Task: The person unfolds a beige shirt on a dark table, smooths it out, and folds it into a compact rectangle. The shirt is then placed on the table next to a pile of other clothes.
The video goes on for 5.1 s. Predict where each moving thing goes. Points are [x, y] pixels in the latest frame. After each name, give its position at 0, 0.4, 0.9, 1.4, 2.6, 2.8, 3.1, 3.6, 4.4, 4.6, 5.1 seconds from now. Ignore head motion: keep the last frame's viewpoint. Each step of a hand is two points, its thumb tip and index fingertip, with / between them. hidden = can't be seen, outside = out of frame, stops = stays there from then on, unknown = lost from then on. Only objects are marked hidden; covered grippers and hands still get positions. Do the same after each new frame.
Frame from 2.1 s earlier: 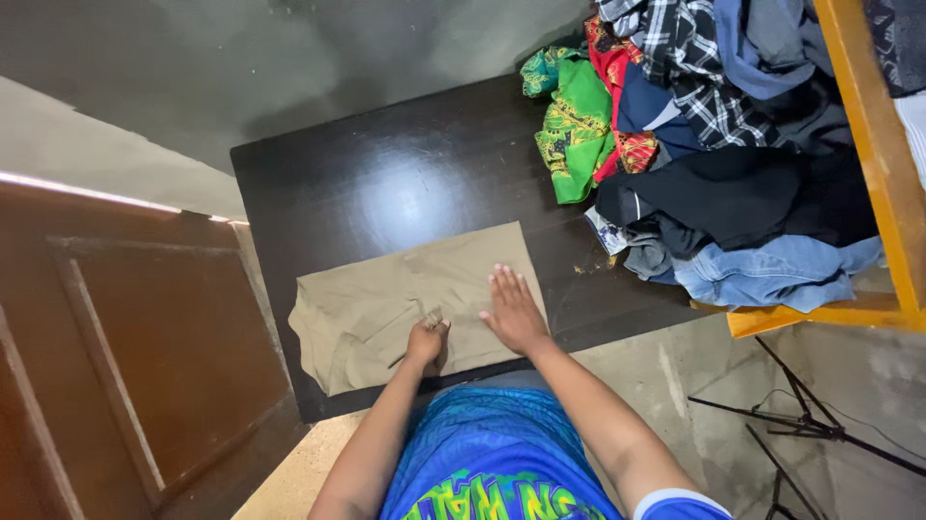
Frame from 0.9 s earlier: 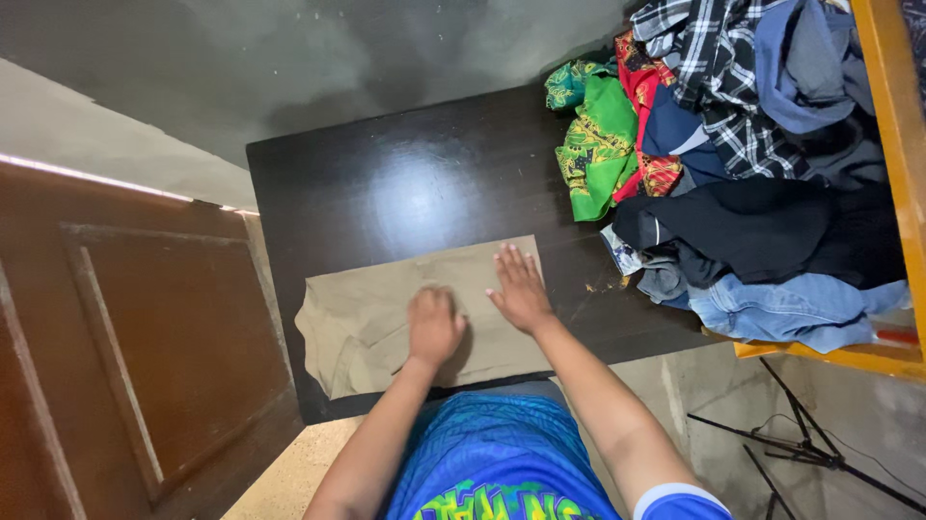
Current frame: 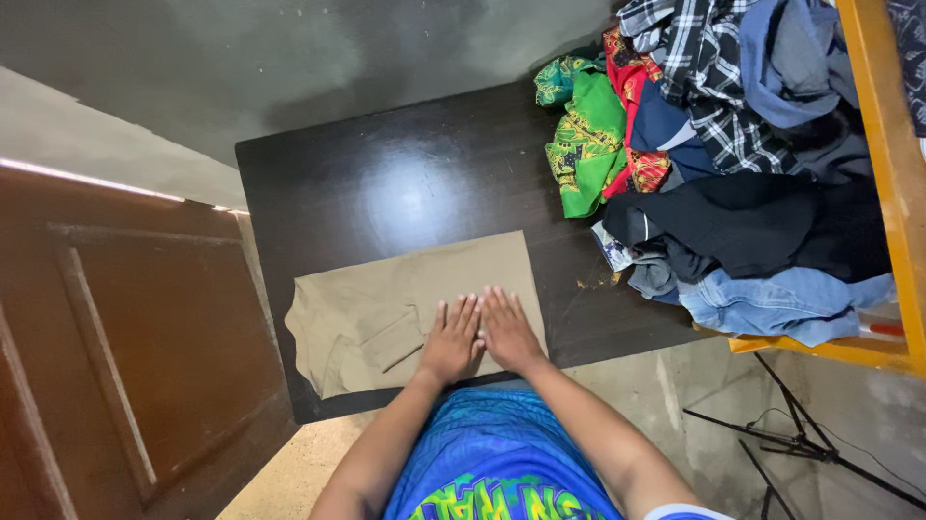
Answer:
beige shirt: [417, 312] [415, 309] [422, 309] [429, 313] [422, 318] [411, 316] [400, 324] [398, 337] stops
left hand: [480, 343]/[475, 308] [437, 340]/[425, 303] [429, 340]/[430, 310] [438, 349]/[441, 310] [463, 362]/[457, 300] [457, 328]/[456, 295] [373, 303]/[401, 290] [369, 348]/[373, 308] [363, 341]/[366, 309] [364, 337]/[365, 312] [359, 324]/[369, 310]
right hand: [484, 333]/[488, 297] [509, 318]/[526, 283] [531, 301]/[546, 285] [537, 303]/[540, 290] [481, 325]/[490, 303] [448, 331]/[455, 308] [399, 350]/[400, 326] [424, 340]/[434, 305] [419, 339]/[432, 299] stops

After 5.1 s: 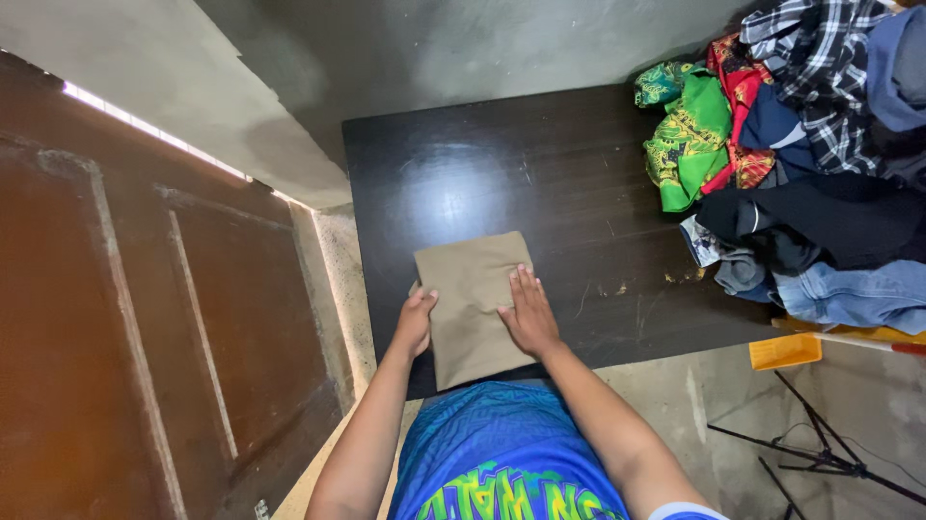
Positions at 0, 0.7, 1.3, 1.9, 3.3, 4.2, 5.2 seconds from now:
beige shirt: [476, 308] [479, 308] [499, 284] [514, 269] [524, 283] [523, 286] [517, 284]
left hand: [435, 294]/[442, 283] [429, 297]/[436, 289] [435, 305]/[413, 276] [465, 315]/[458, 309] [460, 290]/[451, 298] [524, 343]/[489, 289] [488, 309]/[469, 276]
right hand: [501, 307]/[514, 272] [493, 282]/[506, 246] [522, 273]/[547, 245] [580, 306]/[591, 291] [590, 298]/[592, 307] [538, 334]/[532, 311] [515, 331]/[513, 293]

